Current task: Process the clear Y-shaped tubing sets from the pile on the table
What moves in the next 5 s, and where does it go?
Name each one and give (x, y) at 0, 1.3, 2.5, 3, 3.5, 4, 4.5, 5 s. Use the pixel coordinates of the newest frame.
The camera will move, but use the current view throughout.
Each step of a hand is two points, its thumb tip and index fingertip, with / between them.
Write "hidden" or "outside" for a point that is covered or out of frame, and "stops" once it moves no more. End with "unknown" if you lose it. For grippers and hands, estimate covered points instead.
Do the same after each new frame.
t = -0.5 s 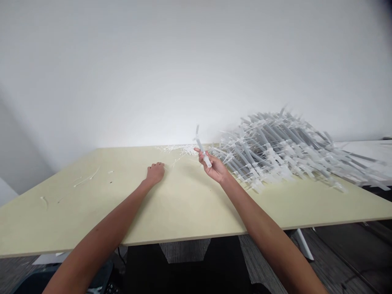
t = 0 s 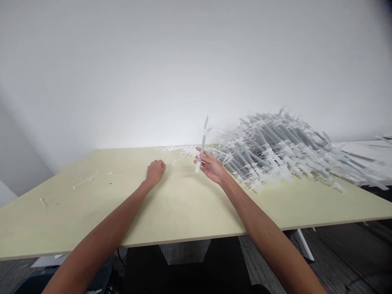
left hand: (164, 165)/(164, 167) (193, 173)/(191, 175) (183, 177)/(184, 179) (184, 174)/(186, 175) (191, 175)/(193, 176) (193, 175)/(191, 173) (195, 179)/(191, 173) (190, 177)/(191, 176)
right hand: (201, 156)/(199, 148) (193, 161)/(195, 155) (194, 167)/(195, 164) (194, 168)/(197, 173) (195, 168)/(198, 175) (193, 170)/(194, 175) stops

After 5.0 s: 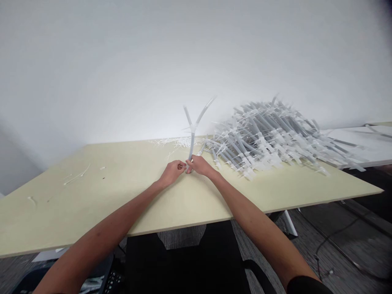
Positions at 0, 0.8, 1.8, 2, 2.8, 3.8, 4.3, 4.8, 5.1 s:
clear Y-shaped tubing set: (192, 138) (185, 139) (191, 138) (189, 138) (188, 139) (189, 137) (195, 138) (200, 136) (201, 136)
left hand: (185, 168)/(186, 167) (184, 167)/(183, 168) (183, 167)/(184, 168) (184, 167)/(181, 170) (183, 167)/(183, 169) (179, 167)/(178, 168) (186, 164)/(185, 168) (183, 160)/(186, 166) (183, 160)/(184, 165)
right hand: (187, 162)/(189, 164) (183, 169)/(184, 164) (186, 169)/(187, 162) (185, 169)/(186, 163) (184, 163)/(185, 163) (185, 167)/(187, 164) (185, 159)/(186, 162) stops

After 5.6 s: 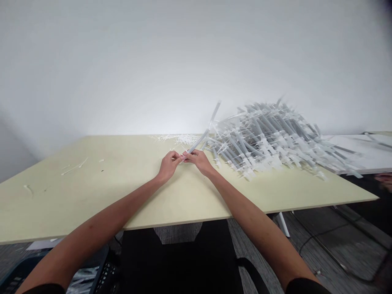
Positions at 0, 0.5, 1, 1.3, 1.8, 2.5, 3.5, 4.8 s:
clear Y-shaped tubing set: (205, 135) (204, 136) (204, 142) (201, 139) (210, 148) (214, 150) (212, 150) (208, 150)
left hand: (183, 157)/(180, 160) (181, 158)/(180, 160) (181, 161)/(179, 163) (182, 164)/(180, 166) (183, 161)/(183, 162) (182, 158)/(180, 158) (183, 159)/(184, 157) (184, 165)/(183, 165)
right hand: (185, 154)/(184, 155) (184, 158)/(183, 157) (183, 158)/(181, 160) (181, 162)/(183, 163) (186, 158)/(186, 159) (187, 152)/(184, 157) (187, 153)/(187, 158) (186, 161)/(185, 166)

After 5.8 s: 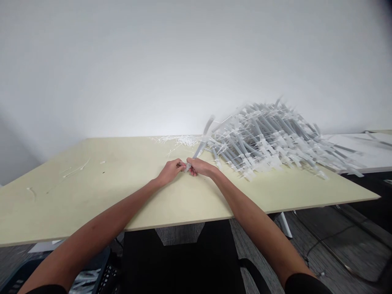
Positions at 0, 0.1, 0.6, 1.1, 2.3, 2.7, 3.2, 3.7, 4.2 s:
clear Y-shaped tubing set: (202, 145) (201, 144) (201, 144) (200, 144) (184, 150) (182, 149) (185, 149) (185, 147) (203, 136)
left hand: (184, 167)/(185, 168) (184, 167)/(185, 168) (184, 167)/(185, 168) (185, 167)/(185, 168) (185, 159)/(184, 161) (185, 160)/(183, 161) (184, 163)/(182, 163) (184, 159)/(182, 161) (181, 156)/(180, 159)
right hand: (186, 161)/(188, 167) (186, 161)/(188, 167) (186, 162)/(188, 167) (185, 162)/(189, 167) (186, 156)/(181, 157) (188, 160)/(181, 154) (187, 164)/(182, 157) (186, 155)/(182, 154) (187, 156)/(186, 152)

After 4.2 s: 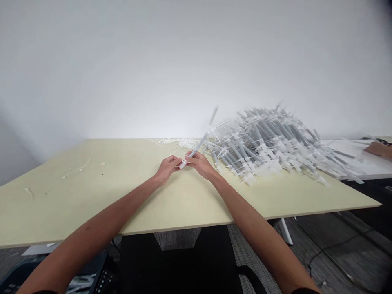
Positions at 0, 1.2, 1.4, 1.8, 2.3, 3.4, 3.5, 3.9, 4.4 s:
clear Y-shaped tubing set: (204, 139) (207, 143) (205, 143) (205, 143) (206, 144) (206, 133) (210, 131) (219, 131) (187, 163)
left hand: (182, 159)/(181, 162) (184, 159)/(184, 162) (184, 160)/(184, 164) (184, 161)/(184, 165) (180, 157)/(179, 161) (200, 156)/(205, 136) (206, 158)/(216, 133) (218, 168)/(232, 143) (176, 175)/(164, 182)
right hand: (187, 159)/(187, 155) (187, 158)/(187, 155) (187, 158)/(186, 156) (187, 159)/(187, 156) (187, 158)/(187, 156) (205, 135)/(203, 133) (209, 133)/(206, 130) (216, 132)/(205, 133) (189, 173)/(194, 177)

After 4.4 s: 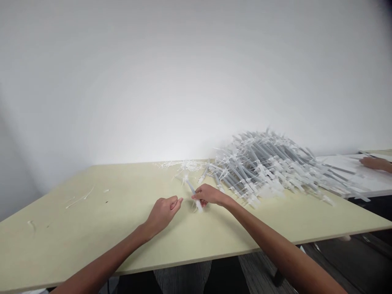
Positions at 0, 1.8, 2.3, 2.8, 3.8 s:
clear Y-shaped tubing set: (190, 186) (180, 189) stops

